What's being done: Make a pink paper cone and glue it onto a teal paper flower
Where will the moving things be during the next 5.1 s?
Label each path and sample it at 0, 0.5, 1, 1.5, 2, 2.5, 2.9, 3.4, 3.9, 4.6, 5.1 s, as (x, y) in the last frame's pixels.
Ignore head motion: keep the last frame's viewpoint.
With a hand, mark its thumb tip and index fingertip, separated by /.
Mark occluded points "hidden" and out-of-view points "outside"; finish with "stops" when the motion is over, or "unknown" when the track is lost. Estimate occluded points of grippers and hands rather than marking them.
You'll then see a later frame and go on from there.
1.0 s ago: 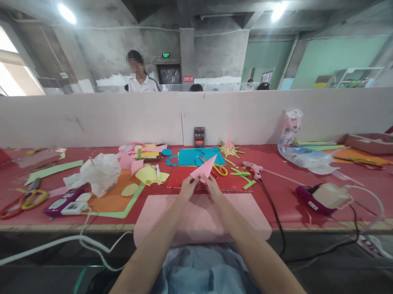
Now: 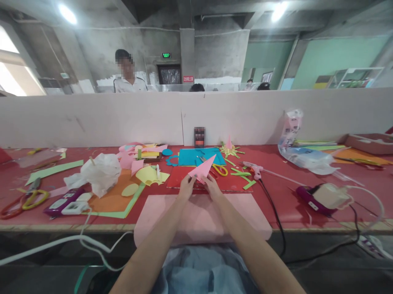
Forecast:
left hand: (196, 175)/(198, 178) (196, 175)/(197, 178) (196, 175)/(196, 180) (196, 175)/(197, 180) (201, 178)/(200, 184) stops

